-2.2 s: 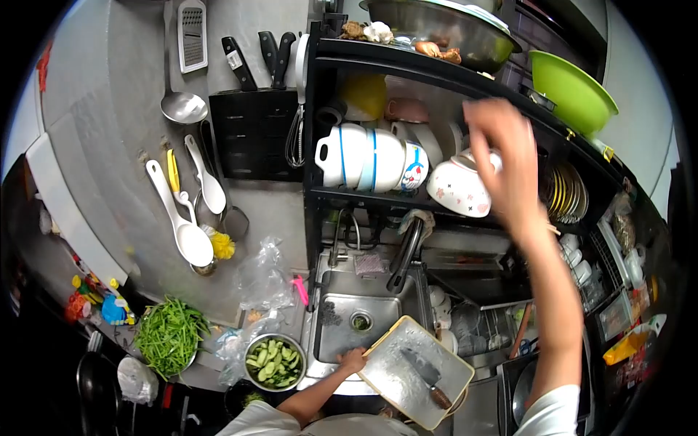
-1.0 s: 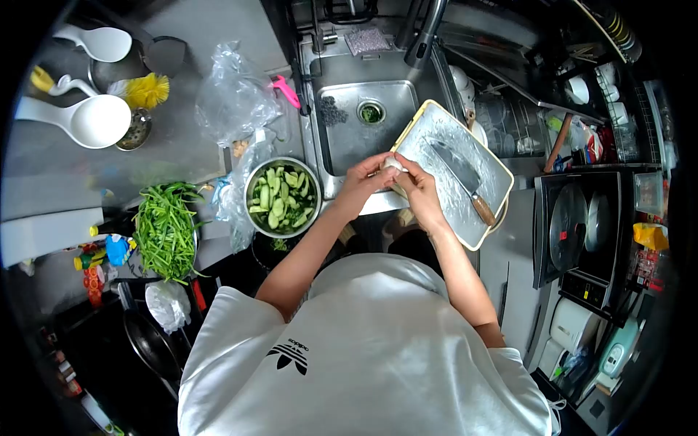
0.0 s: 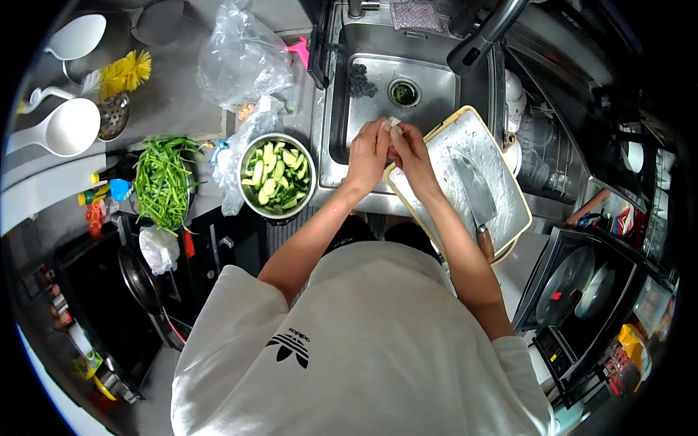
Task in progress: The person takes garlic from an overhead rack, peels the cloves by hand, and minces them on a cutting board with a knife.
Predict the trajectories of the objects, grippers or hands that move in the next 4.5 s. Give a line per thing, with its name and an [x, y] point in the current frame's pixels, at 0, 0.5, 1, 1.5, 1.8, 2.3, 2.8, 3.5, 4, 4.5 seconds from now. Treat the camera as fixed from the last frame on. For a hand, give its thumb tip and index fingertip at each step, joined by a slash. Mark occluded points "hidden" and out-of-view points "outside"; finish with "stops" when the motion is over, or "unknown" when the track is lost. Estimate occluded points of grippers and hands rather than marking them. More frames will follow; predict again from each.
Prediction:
garlic bulb: [392, 128] [422, 142] [395, 170] [348, 187] [340, 183] [352, 184] [500, 29] hidden hidden hidden
left hand: [386, 128]/[387, 122] [381, 118]/[393, 124] [368, 128]/[371, 118] [359, 133]/[365, 126] [364, 129]/[371, 128] [369, 133]/[381, 128] [364, 144]/[371, 138] [369, 167]/[370, 158] [402, 187]/[402, 170] [436, 188]/[438, 172]
right hand: [391, 134]/[390, 129] [410, 131]/[406, 129] [408, 140]/[402, 141] [399, 138]/[386, 134] [397, 145]/[392, 132] [406, 144]/[421, 127] [518, 116]/outside unknown

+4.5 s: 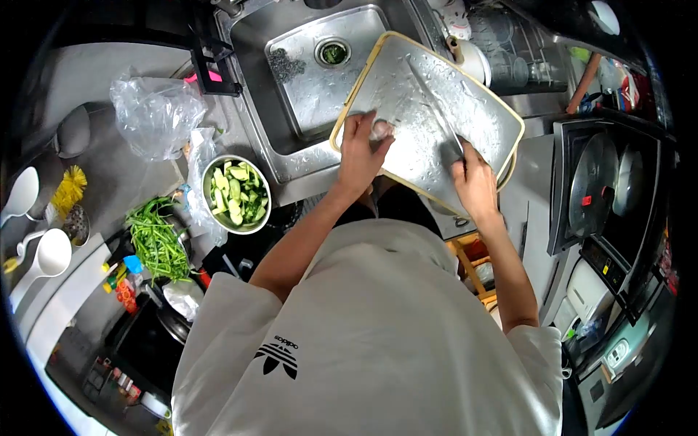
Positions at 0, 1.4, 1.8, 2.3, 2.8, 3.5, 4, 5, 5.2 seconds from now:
kitchen knife with wooden handle: [441, 114] [389, 116] [393, 105] [432, 102] [434, 109] stops
left hand: [387, 134]/[379, 117] [385, 137]/[390, 130] [387, 124]/[376, 112] [379, 124]/[375, 110] [373, 128]/[366, 115] [402, 144]/[398, 136] [375, 129]/[370, 122] [369, 138]/[373, 124] [357, 146]/[359, 139]
right hand: [460, 162]/[461, 138] [401, 143]/[406, 129] [407, 137]/[410, 127] [446, 138]/[454, 125] [382, 133]/[383, 119] [399, 124]/[392, 109] [393, 118]/[390, 113] [374, 126]/[373, 121] [364, 136]/[359, 128]

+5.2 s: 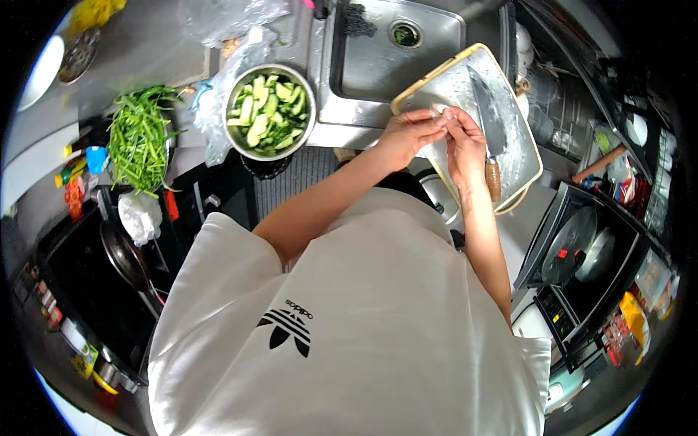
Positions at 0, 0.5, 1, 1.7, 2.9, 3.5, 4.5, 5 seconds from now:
kitchen knife with wooden handle: [487, 129] [487, 129] [487, 129] [487, 129] [455, 155] [488, 181] [470, 169] [463, 162]
left hand: [436, 120]/[437, 116] [329, 169]/[339, 166] [236, 181]/[241, 183] [404, 170]/[407, 153] [444, 138]/[454, 124] [472, 159]/[477, 145] [456, 195]/[441, 201] [444, 170]/[432, 188]
right hand: [449, 115]/[445, 107] [370, 116]/[369, 112] [333, 132]/[333, 128] [421, 153]/[420, 147] [428, 211]/[457, 191] [448, 218]/[479, 206] [431, 212]/[466, 194] [491, 121]/[506, 111]

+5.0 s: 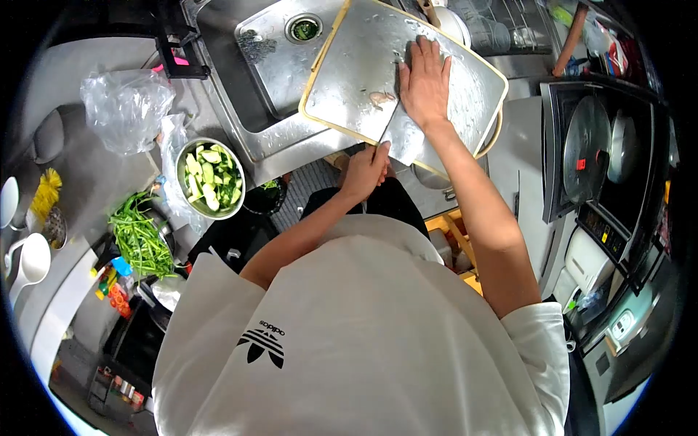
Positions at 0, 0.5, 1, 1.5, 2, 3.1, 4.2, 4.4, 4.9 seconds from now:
kitchen knife with wooden handle: [410, 122] [408, 122] [409, 123] [410, 124] [408, 125] [466, 112] [465, 120] [451, 125] [424, 118]
left hand: [386, 144]/[386, 166] [390, 148]/[381, 154] [394, 148]/[377, 158] [389, 149]/[380, 152] [387, 140]/[381, 144] [448, 187]/[456, 147] [399, 90]/[400, 85] [423, 116]/[423, 106] [402, 147]/[401, 159]
right hand: [404, 66]/[415, 45] [394, 72]/[415, 44] [404, 77]/[415, 45] [401, 74]/[421, 50] [402, 73]/[419, 46] [461, 166]/[467, 143] [441, 182]/[457, 161] [423, 185]/[442, 165] [398, 179]/[410, 153]

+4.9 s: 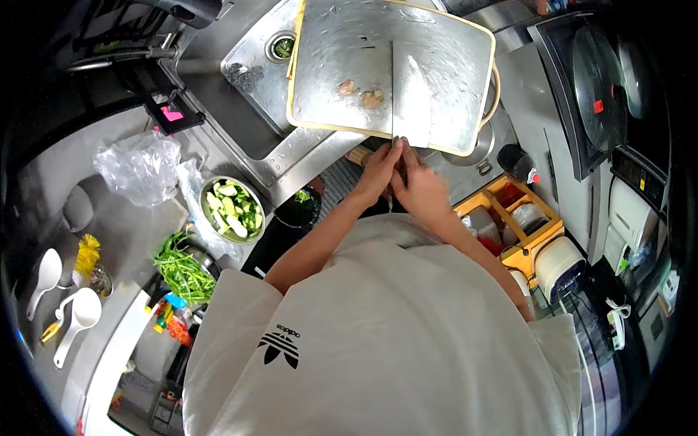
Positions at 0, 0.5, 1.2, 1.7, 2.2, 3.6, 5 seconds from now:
kitchen knife with wooden handle: [411, 102] [405, 112] [416, 88] [440, 85] [421, 76] [405, 58] [405, 58]
small garlic clove: hidden hidden hidden [436, 77] [391, 81] [384, 83] [390, 85]
left hand: [396, 139]/[402, 151] [400, 142]/[396, 152] [423, 145]/[407, 134] [431, 101]/[420, 89] [388, 79]/[387, 67] [372, 86]/[379, 87] [385, 82]/[390, 84]
right hand: [401, 173]/[407, 143] [374, 65]/[384, 36] [420, 58]/[439, 33] [464, 123]/[453, 127] [453, 107]/[438, 86] [390, 83]/[382, 79] [395, 86]/[392, 81]

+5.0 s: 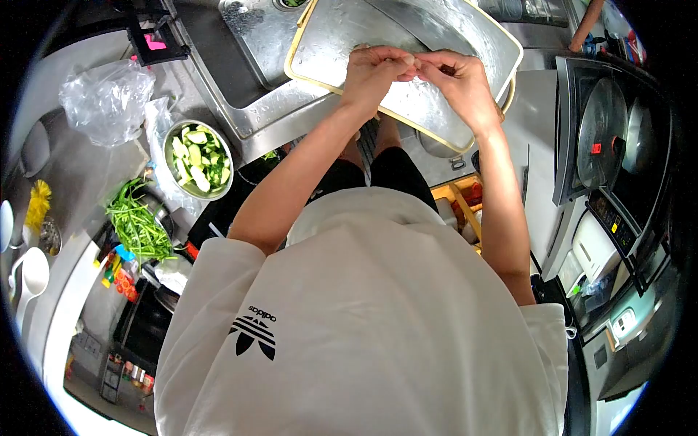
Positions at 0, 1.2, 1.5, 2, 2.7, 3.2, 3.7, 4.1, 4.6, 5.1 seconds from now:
small garlic clove: [414, 62] [412, 59] [411, 63] [409, 62] [409, 62] [405, 62] [425, 74] [425, 79] [419, 73] [420, 75]
left hand: [411, 58]/[415, 61] [411, 58]/[412, 58] [408, 64]/[409, 63] [406, 62]/[409, 63] [397, 52]/[407, 56] [394, 53]/[396, 55] [422, 77]/[418, 74] [420, 77]/[420, 80] [412, 70]/[414, 72] [409, 69]/[415, 72]
right hand: [421, 65]/[417, 59] [425, 63]/[419, 54] [415, 66]/[413, 60] [427, 60]/[423, 57] [419, 75]/[416, 63] [428, 77]/[429, 68] [430, 82]/[434, 66] [429, 85]/[428, 75] [428, 79]/[424, 71] [433, 80]/[425, 71]

